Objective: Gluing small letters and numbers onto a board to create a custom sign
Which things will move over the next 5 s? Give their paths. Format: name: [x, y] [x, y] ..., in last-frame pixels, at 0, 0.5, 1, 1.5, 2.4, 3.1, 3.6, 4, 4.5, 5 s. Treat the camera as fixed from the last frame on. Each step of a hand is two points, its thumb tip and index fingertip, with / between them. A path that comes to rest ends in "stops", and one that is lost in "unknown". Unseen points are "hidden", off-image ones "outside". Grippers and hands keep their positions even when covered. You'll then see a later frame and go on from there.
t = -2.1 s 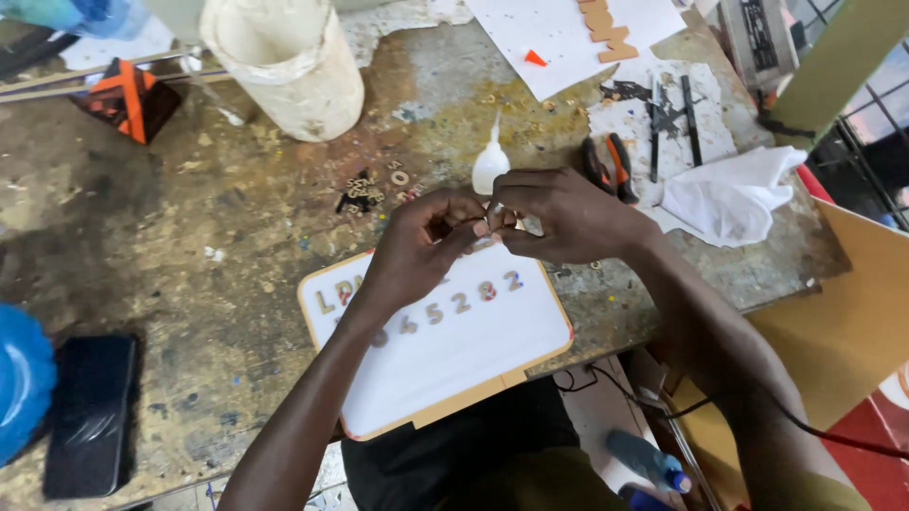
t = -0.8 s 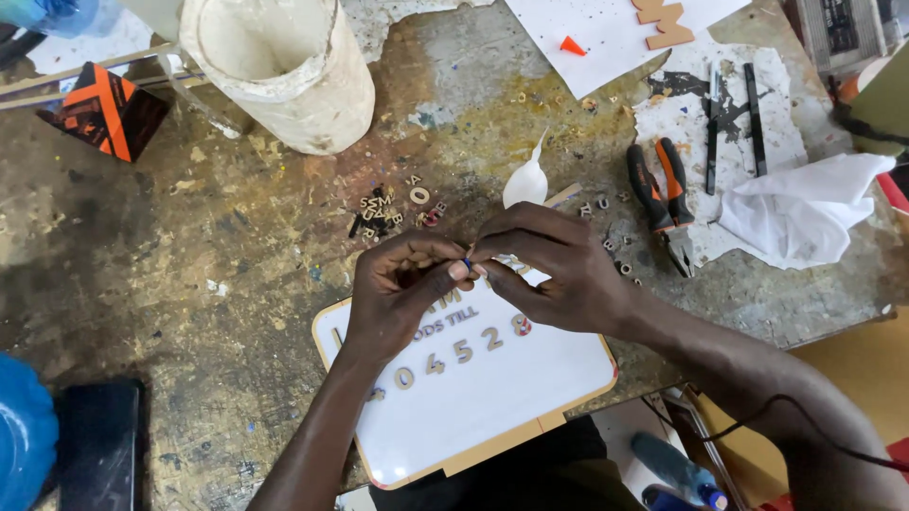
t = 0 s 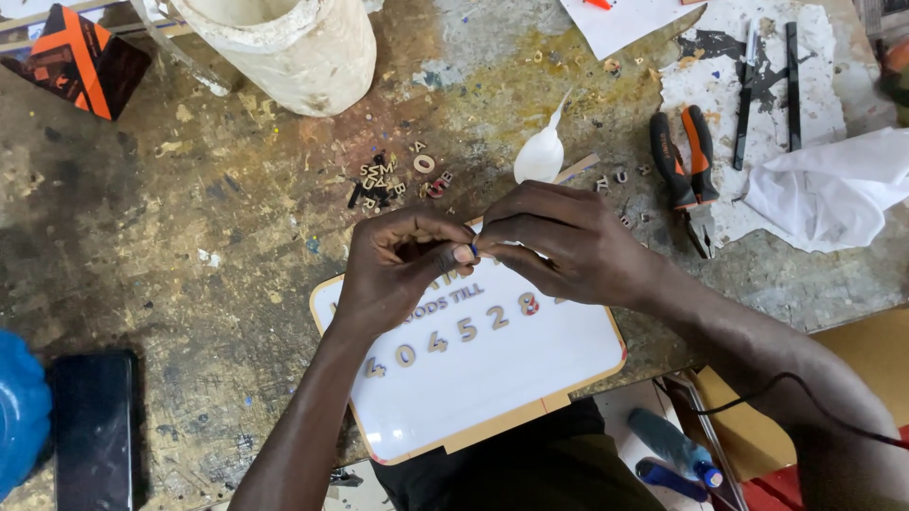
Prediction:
small wooden letter N: [473, 248] [474, 253] [474, 238] [480, 236] [477, 244] [473, 230] [467, 223] [475, 221] stops
left hand: [467, 249]/[469, 237] [473, 255]/[470, 242] [468, 242]/[465, 223] [474, 241]/[472, 228] [467, 252]/[466, 238] [461, 235]/[463, 224] [460, 229]/[460, 208] [473, 233]/[469, 214] [470, 233]/[458, 217] [468, 232]/[467, 210]
right hand: [485, 243]/[479, 243] [485, 246]/[480, 248] [494, 227]/[478, 231] [486, 228]/[488, 233] [497, 230]/[493, 235] [499, 232]/[485, 232] [642, 64]/[635, 107] [634, 76]/[624, 78] [486, 229]/[483, 211] [488, 222]/[485, 206]

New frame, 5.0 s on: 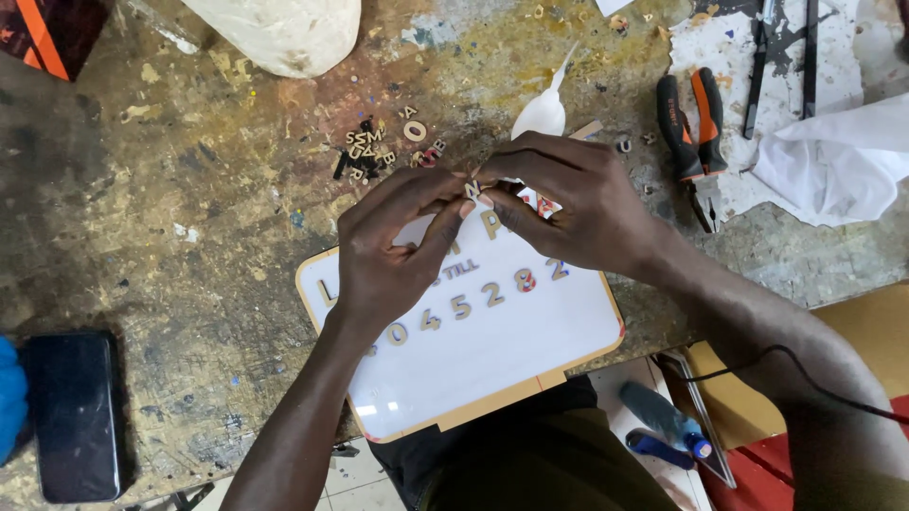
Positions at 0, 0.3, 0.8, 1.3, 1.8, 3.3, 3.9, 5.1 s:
white glue bottle: [540, 115] [540, 115] [540, 121] [552, 111] [557, 156] [548, 165] stops
small wooden letter N: [472, 190] [471, 194] [462, 205] [457, 226] [451, 242] stops
left hand: [464, 205]/[464, 180] [463, 204]/[461, 190] [450, 211]/[454, 206] [446, 231]/[450, 225] [439, 244]/[445, 239] stops
right hand: [485, 194]/[483, 175] [484, 201]/[480, 178] [541, 152]/[534, 100] [556, 127]/[556, 94] [543, 164]/[552, 170] [526, 178]/[545, 179] stops

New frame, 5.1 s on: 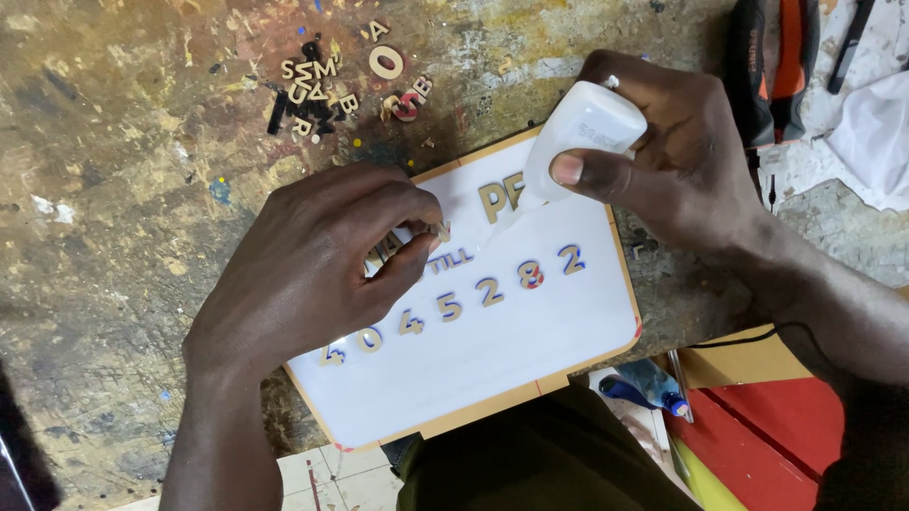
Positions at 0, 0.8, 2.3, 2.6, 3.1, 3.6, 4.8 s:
white glue bottle: [579, 139] [578, 46] [562, 34] stops
small wooden letter N: [440, 233] [453, 233] [474, 235] [482, 253] stops
left hand: [414, 235]/[426, 236] [438, 239]/[443, 235] [464, 244]/[458, 235] [443, 235]/[436, 226] [456, 250]/[445, 231] stops
right hand: [551, 160]/[571, 152] [556, 79]/[569, 30] [483, 238]/[479, 222] [486, 257]/[500, 243] [486, 256]/[496, 241] [482, 255]/[491, 242] [503, 255]/[489, 253]

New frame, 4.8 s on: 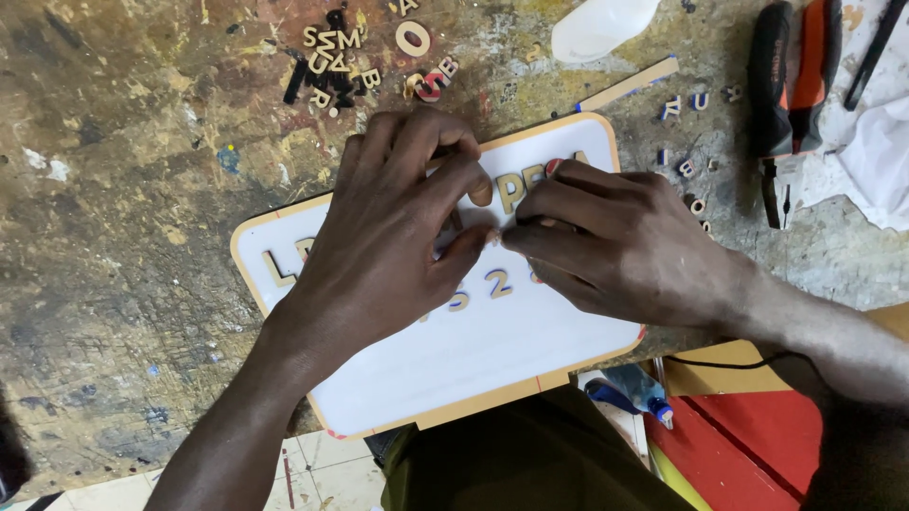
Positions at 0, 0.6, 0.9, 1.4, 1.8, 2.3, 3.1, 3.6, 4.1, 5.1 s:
small wooden letter U: [699, 101] [699, 101] [699, 101] [699, 101] [699, 101] [699, 101] [699, 101] [699, 101] [699, 101] [524, 202]
left hand: [483, 233]/[471, 203] [483, 238]/[476, 202] [479, 238]/[479, 194] [484, 237]/[481, 185] [492, 236]/[481, 164] [491, 229]/[483, 164] [448, 137]/[437, 129] [453, 149]/[442, 139] [511, 211]/[507, 179] [537, 255]/[532, 231]
right hand: [524, 240]/[511, 237] [521, 237]/[516, 240] [522, 238]/[521, 244] [524, 240]/[527, 244] [531, 262]/[514, 242] [580, 163]/[564, 168] [756, 6]/outside [749, 145]/[721, 132] [776, 145]/[740, 119] [550, 220]/[547, 225]

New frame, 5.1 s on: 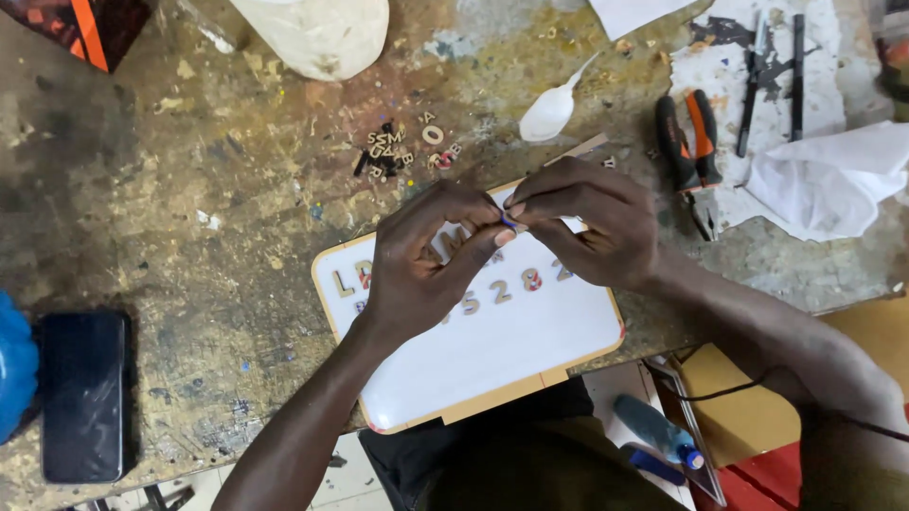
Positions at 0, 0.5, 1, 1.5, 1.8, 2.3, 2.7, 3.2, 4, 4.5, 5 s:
small wooden letter U: [507, 220] [501, 216] [508, 227] [508, 236] [508, 241] [507, 244] [507, 246] [506, 247] [507, 238] stops
left hand: [506, 230]/[501, 214] [498, 223]/[499, 211] [507, 225]/[513, 217] [503, 228]/[514, 219] [502, 229]/[518, 221] [501, 232]/[516, 228] [500, 234]/[516, 232] [500, 233]/[515, 233] [504, 229]/[516, 222] [503, 225]/[506, 211] [506, 236]/[507, 219]
right hand: [514, 213]/[512, 216] [529, 210]/[509, 209] [534, 217]/[518, 216] [527, 223]/[516, 226] [529, 227]/[516, 228] [527, 233]/[517, 233] [526, 234]/[513, 234] [524, 233]/[514, 238] [526, 222]/[514, 224] [529, 215]/[515, 216] [531, 220]/[520, 225]

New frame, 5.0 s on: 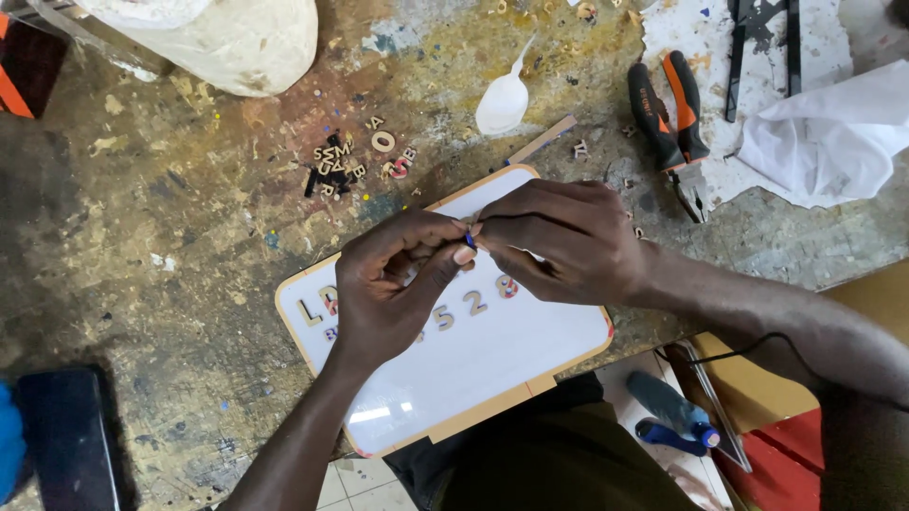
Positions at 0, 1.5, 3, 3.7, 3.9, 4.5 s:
small wooden letter U: [470, 240] [482, 268] [454, 219] [477, 230] [476, 237] [468, 246]
left hand: [467, 249]/[465, 230] [472, 273]/[478, 257] [447, 230]/[441, 217] [459, 245]/[463, 234] [466, 253]/[466, 235] [464, 249]/[455, 248]
right hand: [484, 236]/[473, 241] [496, 267]/[499, 268] [547, 97]/[536, 102] [483, 228]/[488, 235] [482, 233]/[487, 240] [507, 132]/[525, 42]

